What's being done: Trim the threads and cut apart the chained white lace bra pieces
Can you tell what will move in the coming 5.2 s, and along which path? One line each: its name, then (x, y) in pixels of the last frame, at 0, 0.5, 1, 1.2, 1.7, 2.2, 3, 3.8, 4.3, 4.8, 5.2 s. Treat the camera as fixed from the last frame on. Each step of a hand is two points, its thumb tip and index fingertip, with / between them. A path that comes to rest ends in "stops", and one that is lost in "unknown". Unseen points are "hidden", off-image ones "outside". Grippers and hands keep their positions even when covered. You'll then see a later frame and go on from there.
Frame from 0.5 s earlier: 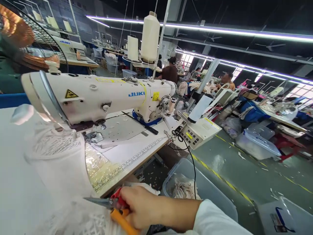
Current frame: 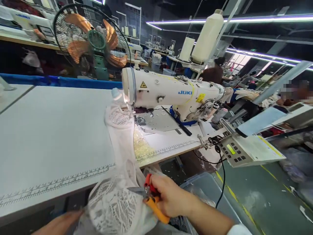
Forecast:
orange and red handled scissors: (149, 196) (137, 198) (120, 187) (119, 191) (118, 180) (117, 184) (150, 178) (140, 215) (155, 200) (163, 182) (170, 177)
white lace bra piece: (115, 206) outside outside outside outside outside outside outside (114, 234) (123, 232) (120, 224)
right hand: (147, 208)/(148, 200) (144, 199)/(142, 199) (121, 204)/(129, 189) (120, 208)/(127, 192) (121, 195)/(128, 183) (122, 196)/(129, 183) (134, 193)/(137, 183) outside/(144, 221) (141, 223)/(145, 201) (151, 193)/(155, 188) (160, 185)/(165, 181)

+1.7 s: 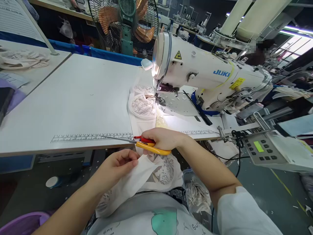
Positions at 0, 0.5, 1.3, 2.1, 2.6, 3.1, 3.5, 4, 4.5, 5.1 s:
orange and red handled scissors: (141, 143) (140, 145) (169, 148) (155, 174) (171, 166) (178, 155) (184, 154) (190, 153) (160, 170) (166, 168)
white lace bra piece: (128, 183) (129, 183) (129, 183) (131, 185) (137, 182) (140, 185) (136, 180) (140, 182) (140, 189) (135, 183)
left hand: (140, 161)/(135, 166) (144, 159)/(136, 163) (143, 155)/(140, 163) (139, 158)/(137, 169) (142, 166)/(145, 163) (141, 169)/(144, 172) (133, 166)/(133, 169) (142, 166)/(139, 174) unknown
right hand: (143, 154)/(149, 147) (143, 155)/(149, 148) (155, 155)/(157, 150) (145, 189)/(158, 180) (159, 179)/(160, 166) (166, 162)/(170, 158) (173, 158)/(178, 157) (180, 154)/(184, 154) (151, 179)/(160, 171) (157, 178)/(163, 171)

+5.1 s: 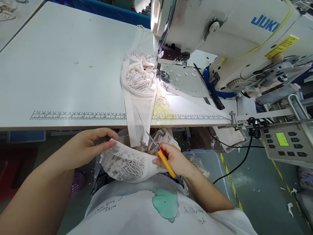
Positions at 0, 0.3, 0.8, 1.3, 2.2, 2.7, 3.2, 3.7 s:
orange and red handled scissors: (161, 154) (167, 161) (179, 147) (173, 154) (171, 160) (179, 176) (188, 183) (194, 150)
white lace bra piece: (130, 164) (135, 166) (154, 170) (147, 168) (144, 167) (142, 169) (110, 183) (160, 160)
left hand: (117, 141)/(117, 141) (129, 144)/(133, 128) (155, 152)/(161, 135) (156, 149)/(149, 155) (155, 145)/(147, 149) (149, 144)/(141, 150) unknown
right hand: (150, 164)/(159, 157) (157, 168)/(163, 161) (159, 152)/(166, 148) (170, 167)/(168, 159) (163, 171)/(175, 166) (165, 180)/(166, 170) (177, 194)/(175, 186) (191, 150)/(196, 154)

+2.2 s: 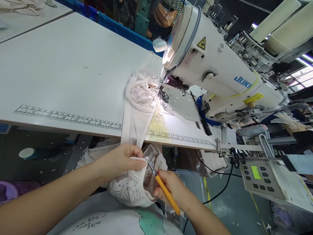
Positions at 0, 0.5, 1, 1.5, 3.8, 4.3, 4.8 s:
orange and red handled scissors: (160, 181) (166, 201) (175, 210) (183, 173) (147, 148) (124, 152) (126, 140)
white lace bra piece: (132, 186) (130, 188) (92, 202) (151, 180) stops
white lace bra piece: (141, 99) (141, 99) (141, 99) (141, 99) (85, 188) (110, 184) (108, 182)
right hand: (150, 194)/(162, 188) (151, 205)/(154, 192) (162, 223)/(161, 213) (181, 172)/(185, 177) (143, 157)/(154, 155) (127, 164)/(138, 157) (129, 158)/(138, 150)

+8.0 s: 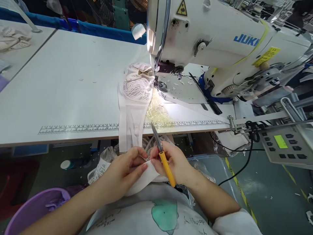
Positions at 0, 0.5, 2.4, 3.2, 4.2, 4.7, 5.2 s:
orange and red handled scissors: (163, 155) (189, 142) (171, 181) (178, 186) (179, 163) (178, 154) (172, 167)
white lace bra piece: (137, 180) (135, 168) (138, 177) (157, 177) (161, 180) (160, 180) (152, 179)
left hand: (146, 163)/(147, 162) (123, 156)/(123, 163) unknown
right hand: (150, 164)/(158, 160) (177, 148)/(181, 146) (174, 181)/(171, 181) (168, 193)/(175, 189) (161, 163)/(171, 163) (158, 159)/(169, 157) (170, 187)/(168, 174)

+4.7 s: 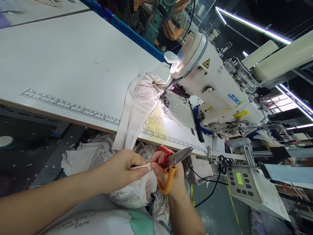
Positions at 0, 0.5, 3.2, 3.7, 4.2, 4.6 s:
orange and red handled scissors: (170, 164) (160, 177) (177, 180) (187, 197) (167, 181) (167, 177)
white lace bra piece: (134, 191) (127, 188) (139, 157) stops
white lace bra piece: (144, 98) (144, 98) (100, 163) (83, 185) (102, 175) (109, 174)
left hand: (149, 170)/(131, 175) (146, 164)/(127, 167) unknown
right hand: (151, 165)/(160, 166) (159, 195)/(152, 184) (167, 177)/(168, 177) (169, 202)/(171, 203) (156, 179)/(160, 181) (156, 174)/(160, 175)

